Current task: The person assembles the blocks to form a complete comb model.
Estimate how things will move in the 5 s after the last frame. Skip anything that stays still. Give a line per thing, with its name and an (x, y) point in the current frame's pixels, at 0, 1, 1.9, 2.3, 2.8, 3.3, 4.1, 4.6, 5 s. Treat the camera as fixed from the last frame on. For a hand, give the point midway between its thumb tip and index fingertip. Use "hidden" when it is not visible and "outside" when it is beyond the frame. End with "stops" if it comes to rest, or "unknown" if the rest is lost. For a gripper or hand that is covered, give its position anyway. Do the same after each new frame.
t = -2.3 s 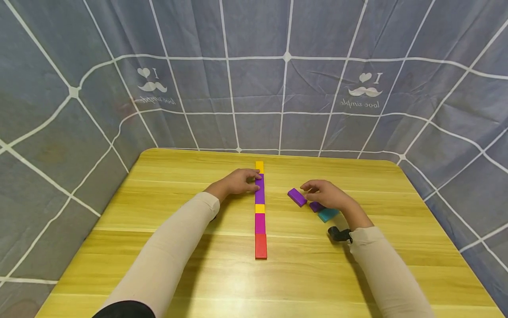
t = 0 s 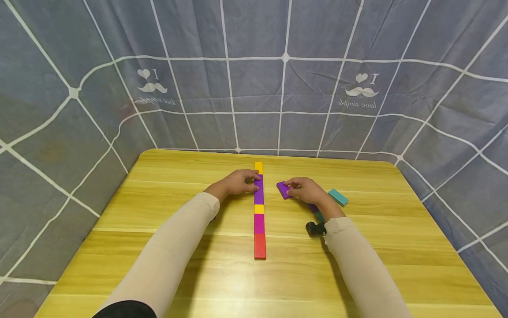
purple rectangular block: (283, 190) (279, 184) (279, 182) (278, 182) (279, 181) (277, 183) (275, 178) (274, 172) (272, 168)
right hand: (284, 188) (279, 183) (277, 181) (277, 183) (277, 183) (278, 182) (276, 178) (274, 172) (273, 169)

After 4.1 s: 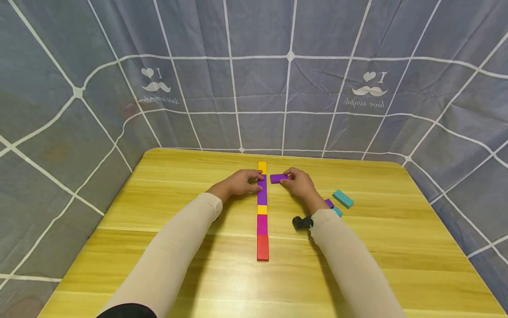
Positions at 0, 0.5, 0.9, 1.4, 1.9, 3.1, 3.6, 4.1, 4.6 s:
purple rectangular block: (279, 178) (278, 172) (277, 168) stops
right hand: (280, 178) (278, 172) (277, 169) (278, 168) (278, 166) (280, 165) (280, 166) (288, 162) (309, 166)

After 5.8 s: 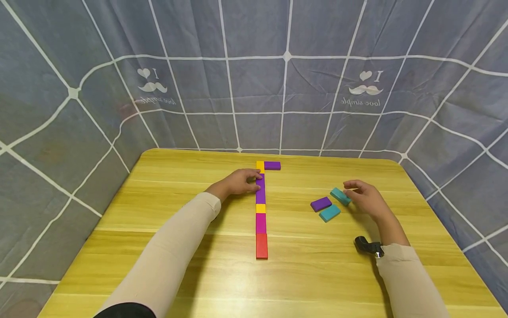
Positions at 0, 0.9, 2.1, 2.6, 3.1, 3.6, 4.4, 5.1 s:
teal rectangular block: (341, 196) (340, 198) (334, 196) (333, 195) (327, 192) (320, 190) (311, 187) (303, 183)
right hand: (342, 187) (341, 197) (336, 197) (336, 195) (331, 193) (323, 190) (313, 186) (305, 183)

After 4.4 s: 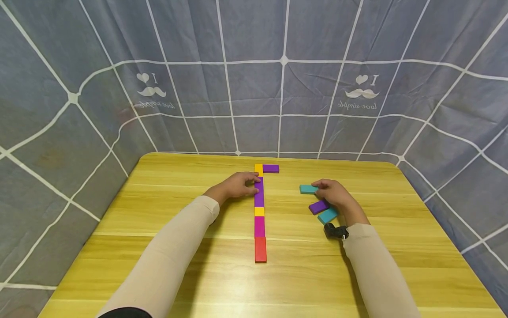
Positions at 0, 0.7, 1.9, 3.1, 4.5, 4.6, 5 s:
teal rectangular block: (310, 189) (302, 186) (283, 181) (274, 178) stops
right hand: (312, 188) (304, 185) (285, 180) (276, 177) stops

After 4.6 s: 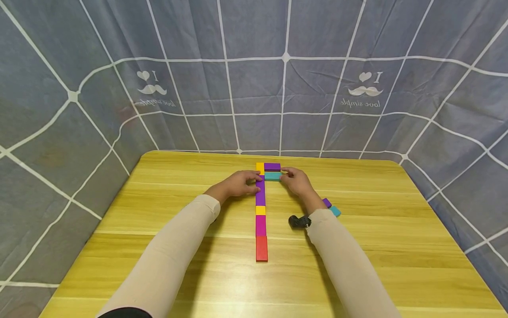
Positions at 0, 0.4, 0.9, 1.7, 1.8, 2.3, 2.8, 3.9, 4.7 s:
right hand: (278, 173) (279, 174) (280, 174) (301, 175) (309, 176) (334, 195) (335, 209) stops

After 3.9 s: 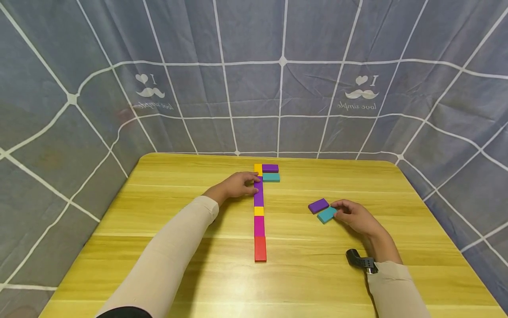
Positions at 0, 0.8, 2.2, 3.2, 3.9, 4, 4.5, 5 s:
teal rectangular block: (328, 214) (328, 216) (319, 224) (306, 221) (297, 217) (295, 217) (291, 213) (287, 208)
right hand: (331, 210) (329, 212) (323, 220) (311, 220) (301, 215) (299, 215) (294, 211) (289, 207)

